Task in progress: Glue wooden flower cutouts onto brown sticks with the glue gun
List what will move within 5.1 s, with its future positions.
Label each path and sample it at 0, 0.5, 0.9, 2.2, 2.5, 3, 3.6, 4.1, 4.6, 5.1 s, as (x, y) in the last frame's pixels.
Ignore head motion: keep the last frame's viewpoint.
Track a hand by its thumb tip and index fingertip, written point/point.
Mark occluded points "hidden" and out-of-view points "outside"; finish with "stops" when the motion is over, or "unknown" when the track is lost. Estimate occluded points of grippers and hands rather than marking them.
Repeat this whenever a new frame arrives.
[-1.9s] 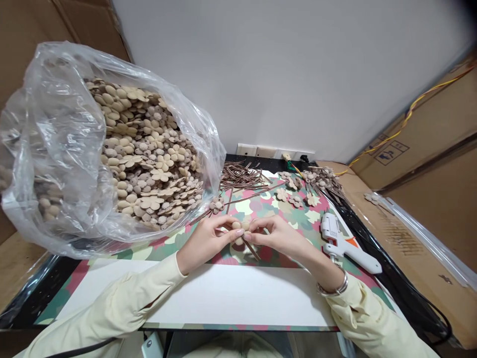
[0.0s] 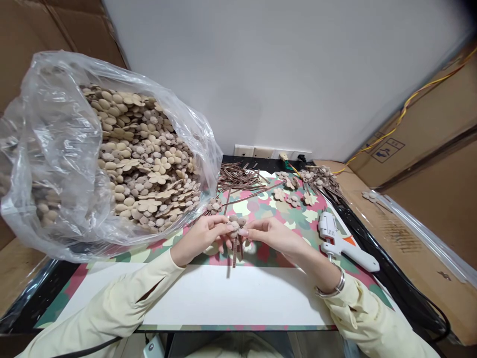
wooden flower with brown sticks: (236, 233) (233, 221) (231, 217) (232, 229) (236, 232) (235, 238) (236, 241) (241, 236) (245, 226) (254, 211)
left hand: (237, 226)/(237, 235) (232, 218)/(235, 218) (228, 214)/(230, 213) (230, 235)/(238, 221) (228, 238)/(242, 223) (227, 238)/(239, 228) (224, 236)/(238, 231) (221, 219)/(224, 242) (241, 236)/(245, 243) (246, 243)/(247, 256)
right hand: (242, 232)/(240, 241) (244, 237)/(239, 236) (242, 238)/(240, 243) (252, 232)/(255, 212) (250, 235)/(249, 219) (252, 242)/(252, 232) (252, 248)/(250, 237) (262, 243)/(264, 248) (253, 220)/(259, 193) (263, 210)/(273, 184)

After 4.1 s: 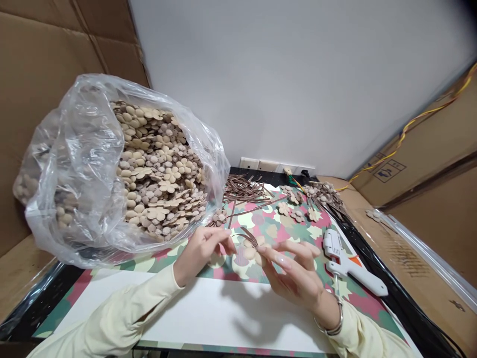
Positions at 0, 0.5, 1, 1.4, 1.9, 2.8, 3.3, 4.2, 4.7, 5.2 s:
wooden flower with brown sticks: (250, 250) (252, 239) (261, 225) (345, 194) hidden hidden hidden hidden hidden hidden
left hand: (229, 231)/(232, 254) (249, 250)/(252, 257) (253, 257)/(253, 270) (250, 254)/(239, 259) (243, 237)/(242, 250) (241, 250)/(244, 259) (246, 265)/(238, 278) (240, 274)/(252, 279) (243, 280)/(250, 282) (248, 282)/(250, 281)
right hand: (269, 258)/(275, 263) (261, 234)/(266, 207) (271, 224)/(280, 198) (352, 191)/(362, 170) (326, 183)/(319, 179) (262, 271)/(243, 255) (266, 280)/(252, 274) (265, 282)/(254, 275) (263, 286)/(254, 286) (268, 287)/(260, 285)

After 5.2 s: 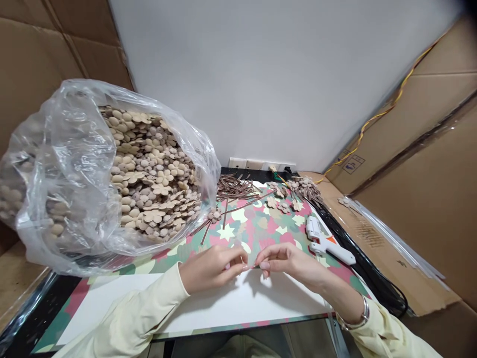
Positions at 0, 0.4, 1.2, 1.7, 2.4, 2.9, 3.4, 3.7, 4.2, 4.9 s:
wooden flower cutout: (272, 203) (272, 203) (271, 205) (270, 206) (258, 228) (242, 245) (241, 240) (241, 247) (240, 246) (236, 241)
small bunch of brown sticks: hidden hidden hidden hidden hidden hidden hidden (241, 198) (246, 202) (246, 211)
left hand: (247, 266)/(248, 266) (234, 257)/(240, 256) (217, 256)/(215, 262) (240, 261)/(227, 258) (237, 228)/(236, 248) (242, 240)/(245, 243) (241, 243)/(240, 232) (241, 248)/(241, 240) (240, 246)/(240, 240) (240, 234)/(233, 236)
right hand: (265, 267)/(258, 268) (273, 242)/(274, 247) (266, 198)/(263, 200) (267, 206)/(273, 211) (258, 226)/(260, 231) (248, 262)/(237, 224) (326, 223)/(321, 228) (253, 201)/(243, 200) (259, 198)/(255, 202) (334, 253)/(328, 239)

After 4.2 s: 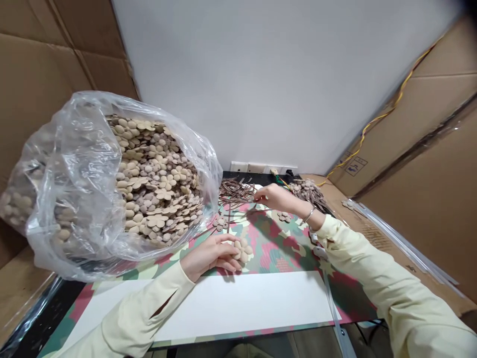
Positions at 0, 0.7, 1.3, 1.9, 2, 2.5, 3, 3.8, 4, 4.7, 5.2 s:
wooden flower cutout: (243, 251) (239, 246) (242, 244) (241, 243) (240, 243) (241, 244) (241, 243) stops
white hot glue gun: (322, 251) (327, 245) (357, 256) (284, 265) (283, 265) (282, 263) (282, 262) (285, 261) (286, 261) (287, 261) (297, 260)
left hand: (242, 251)/(243, 245) (242, 238)/(236, 241) stops
right hand: (261, 202)/(257, 206) (339, 258)/(333, 243) (350, 268)/(338, 270) (284, 282)/(273, 291) (282, 282)/(273, 292) (280, 281)/(277, 301) (282, 280)/(277, 295) (282, 283)/(276, 294) (282, 284)/(277, 297) (283, 284)/(280, 296) (296, 286)/(295, 311)

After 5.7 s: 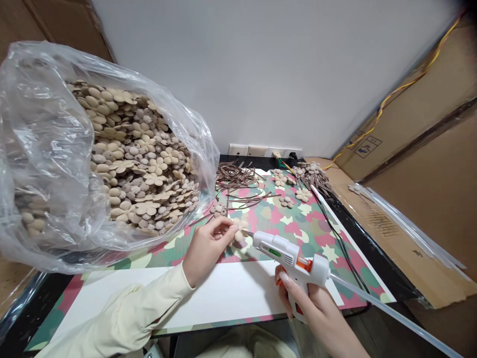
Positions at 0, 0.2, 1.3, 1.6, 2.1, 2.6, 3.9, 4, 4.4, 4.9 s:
wooden flower cutout: (240, 232) (240, 231) (238, 226) (240, 226) (238, 225) (235, 221) (245, 228) (243, 226) (247, 230) (242, 221)
small bunch of brown sticks: (247, 201) (247, 201) (247, 201) (247, 201) (247, 201) (244, 200) (243, 248) stops
white hot glue gun: (293, 262) (294, 262) (325, 255) (336, 235) (333, 231) stops
left hand: (238, 227)/(239, 232) (239, 227)/(238, 231) (235, 221)/(233, 225) (237, 222)/(236, 227) (235, 222)/(232, 227) (234, 221)/(232, 225) (243, 227)/(241, 226) (240, 224)/(237, 223) (244, 228)/(243, 229) (240, 220)/(238, 220)
right hand: (284, 275)/(277, 285) (284, 275)/(277, 287) (311, 273)/(311, 280) (342, 244)/(335, 235) (331, 218)/(327, 215) (254, 204)/(255, 208) (253, 241)/(250, 224) (248, 244)/(247, 230) (246, 252)/(249, 253) (240, 239)/(238, 251)

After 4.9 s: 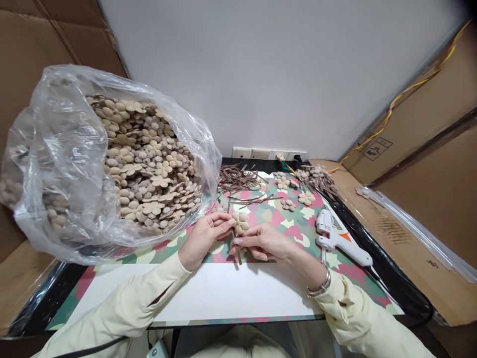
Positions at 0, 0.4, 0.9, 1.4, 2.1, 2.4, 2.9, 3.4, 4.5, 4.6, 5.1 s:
wooden flower cutout: (239, 223) (246, 227) (243, 223) (231, 214) (233, 225) (233, 225) (235, 226) (236, 226) (239, 228) stops
small bunch of brown sticks: (238, 251) (238, 252) (236, 251) (242, 243) (241, 244) (243, 243) (243, 244) stops
left hand: (237, 221)/(236, 222) (243, 225)/(243, 228) (240, 223)/(242, 226) (230, 215)/(227, 216) (237, 225)/(242, 219) (236, 224)/(241, 221) (239, 226)/(241, 222) (239, 226)/(240, 224) (239, 224)/(241, 220) (238, 224)/(239, 218) (240, 226)/(238, 214)
right hand: (237, 240)/(236, 252) (236, 239)/(240, 250) (233, 242)/(245, 255) (243, 246)/(244, 257) (245, 246)/(247, 258) (245, 246)/(247, 258) (246, 247)/(247, 260) (248, 247)/(247, 259) (237, 237)/(236, 245) (237, 236)/(236, 244) (239, 236)/(241, 244)

